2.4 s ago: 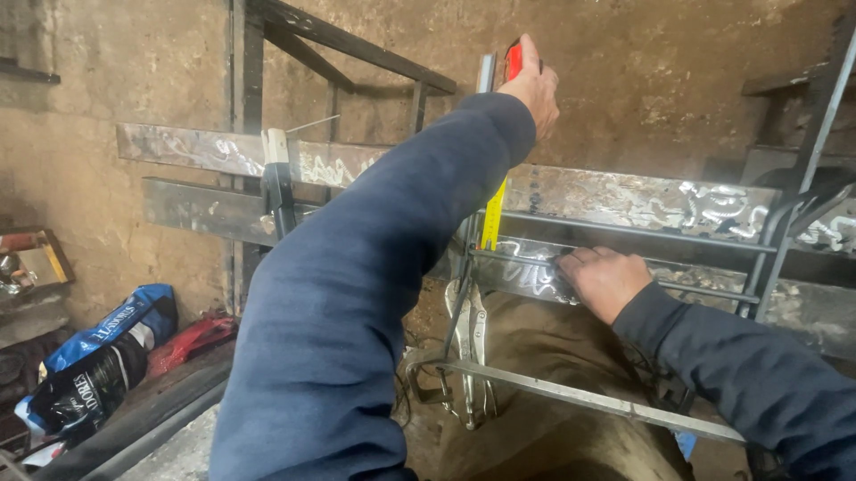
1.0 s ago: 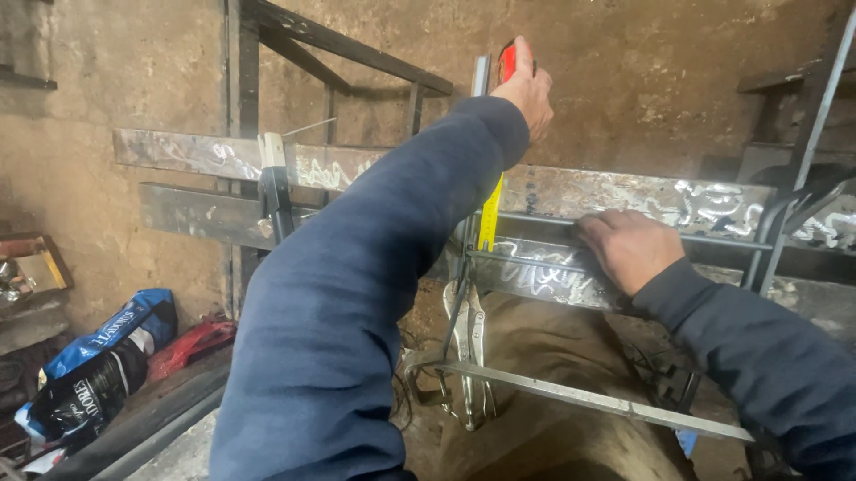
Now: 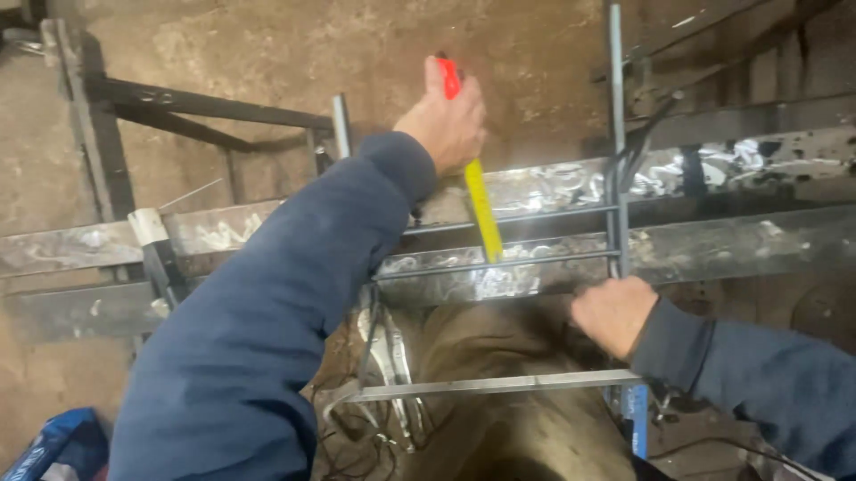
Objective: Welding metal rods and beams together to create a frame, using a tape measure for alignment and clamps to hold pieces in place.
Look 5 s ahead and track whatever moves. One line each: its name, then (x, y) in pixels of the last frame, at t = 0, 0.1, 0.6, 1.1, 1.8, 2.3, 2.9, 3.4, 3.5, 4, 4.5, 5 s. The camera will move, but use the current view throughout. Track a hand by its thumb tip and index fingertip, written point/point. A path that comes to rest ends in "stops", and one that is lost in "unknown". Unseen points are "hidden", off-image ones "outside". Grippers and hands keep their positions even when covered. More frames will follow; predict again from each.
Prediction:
red tape measure: (448, 77) (489, 76) (565, 62) stops
left hand: (466, 140)/(462, 119) (504, 137)/(499, 117) (571, 124)/(575, 97) (569, 122)/(576, 100) (573, 126)/(575, 101) (573, 125)/(579, 97) (571, 127)/(576, 102) stops
right hand: (591, 314)/(598, 319) (604, 320)/(610, 324) (615, 335)/(610, 329) (588, 325)/(580, 318) (485, 231)/(494, 208) (488, 234)/(499, 224) (490, 235)/(499, 229) (488, 236)/(495, 220) (487, 236)/(493, 216) (486, 239)/(495, 231) (485, 237)/(492, 236) (481, 241)/(489, 238)

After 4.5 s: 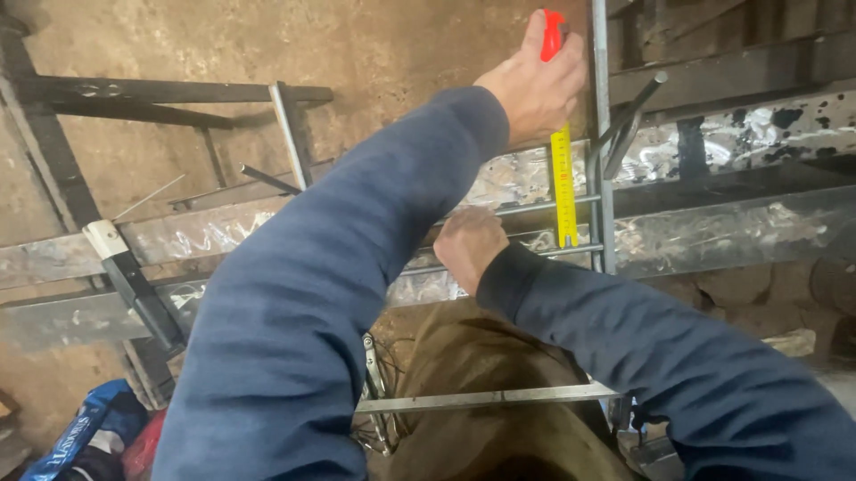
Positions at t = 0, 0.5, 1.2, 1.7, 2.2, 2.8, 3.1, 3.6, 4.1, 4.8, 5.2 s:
red tape measure: (551, 36) (551, 36) (547, 33) (270, 65) (298, 88) (315, 101) (316, 102) (317, 101) (314, 102) (86, 305) (193, 298)
left hand: (559, 108)/(562, 74) (559, 111)/(563, 79) (551, 105)/(558, 75) (319, 119)/(313, 93) (356, 142)/(341, 125) (370, 154)/(358, 138) (374, 156)/(361, 140) (374, 157)/(362, 143) (371, 157)/(359, 143) (168, 283)/(158, 245) (227, 301)/(220, 281)

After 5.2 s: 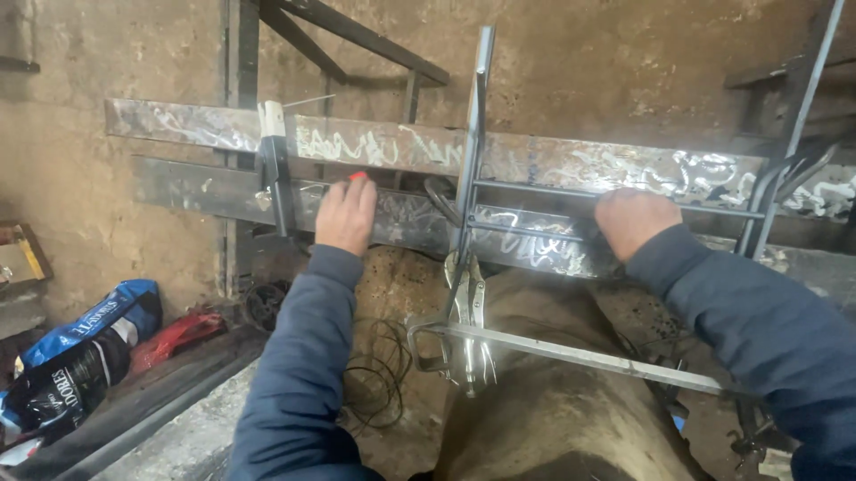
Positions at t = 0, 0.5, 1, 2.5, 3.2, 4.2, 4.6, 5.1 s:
red tape measure: (357, 179) (367, 211) stops
black and white welding electrode holder: (276, 160) (276, 160) (276, 160) (270, 157) (212, 213) (398, 331) (408, 323) (408, 322)
left hand: (365, 201)/(368, 179) (435, 202)/(425, 191) (479, 180)/(476, 182) (311, 212)/(283, 206) (262, 236)/(250, 236) (380, 355)/(361, 320) (385, 347)/(367, 313) (387, 343)/(368, 308)
right hand: (616, 215)/(619, 214) (617, 216)/(622, 214) (620, 212)/(625, 211) (613, 210)/(616, 212) (633, 206)/(633, 207) (632, 201)/(637, 200) (635, 202)/(640, 202) (636, 203)/(645, 200)

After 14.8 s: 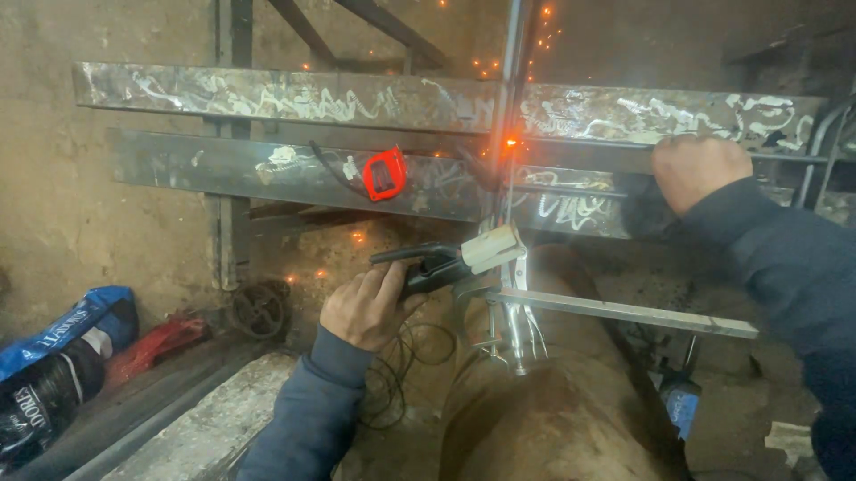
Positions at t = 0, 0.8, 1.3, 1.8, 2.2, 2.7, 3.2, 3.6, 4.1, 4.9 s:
red tape measure: (384, 174) (384, 174) (384, 174) (398, 158) (398, 154) (339, 111) (356, 133) (452, 162) (556, 284) outside
black and white welding electrode holder: (451, 265) (400, 233) (304, 88) (328, 94) stops
left hand: (419, 299)/(402, 251) (398, 268)/(371, 238) (322, 124)/(300, 130) (410, 188)/(387, 138) (400, 175)/(390, 128) (340, 133)/(323, 104) (366, 144)/(344, 118) (460, 186)/(432, 143) (562, 297)/(575, 244) outside
right hand: (672, 159)/(678, 159) (669, 155)/(673, 154) (668, 150)/(671, 147) (617, 176)/(631, 165) (551, 208)/(546, 175) (573, 202)/(571, 167) (576, 190)/(576, 154) (543, 203)/(538, 137) (577, 287)/(597, 275) (675, 188)/(684, 166)

